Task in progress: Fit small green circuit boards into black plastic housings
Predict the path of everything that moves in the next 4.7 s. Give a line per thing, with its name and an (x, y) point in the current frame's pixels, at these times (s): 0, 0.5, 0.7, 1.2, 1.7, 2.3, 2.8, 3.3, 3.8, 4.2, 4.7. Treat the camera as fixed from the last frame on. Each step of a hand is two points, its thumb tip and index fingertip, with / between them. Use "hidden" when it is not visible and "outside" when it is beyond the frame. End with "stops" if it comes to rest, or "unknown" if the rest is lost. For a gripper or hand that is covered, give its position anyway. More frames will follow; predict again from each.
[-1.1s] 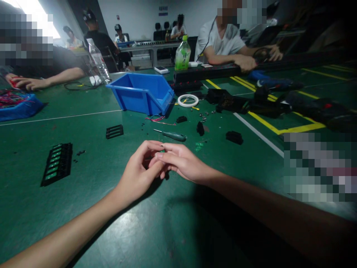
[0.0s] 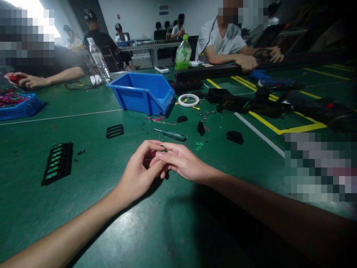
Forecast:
right hand: (155, 155)/(148, 152) (155, 154)/(149, 154) (161, 150)/(151, 152) (161, 144)/(153, 152) (161, 146)/(156, 152) (160, 146)/(156, 153) (160, 145)/(153, 153) (159, 144)/(152, 152) (159, 144)/(152, 153) (160, 143)/(152, 150) (157, 157)/(152, 156)

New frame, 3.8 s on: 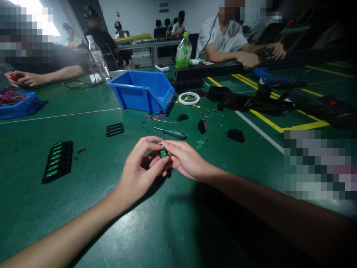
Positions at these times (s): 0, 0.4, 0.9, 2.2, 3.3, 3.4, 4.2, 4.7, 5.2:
right hand: (159, 143)/(152, 151) (160, 141)/(151, 148) (157, 156)/(152, 154) stops

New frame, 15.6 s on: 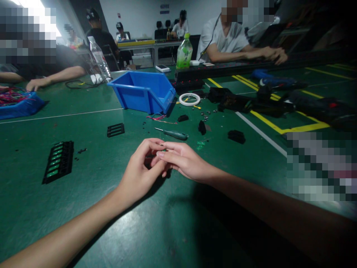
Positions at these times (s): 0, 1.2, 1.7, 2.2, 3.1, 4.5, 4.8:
right hand: (156, 154)/(152, 156) (155, 155)/(152, 157) (156, 155)/(153, 156) (156, 155)/(152, 157) (160, 153)/(153, 157) (161, 144)/(158, 150) (161, 144)/(157, 150)

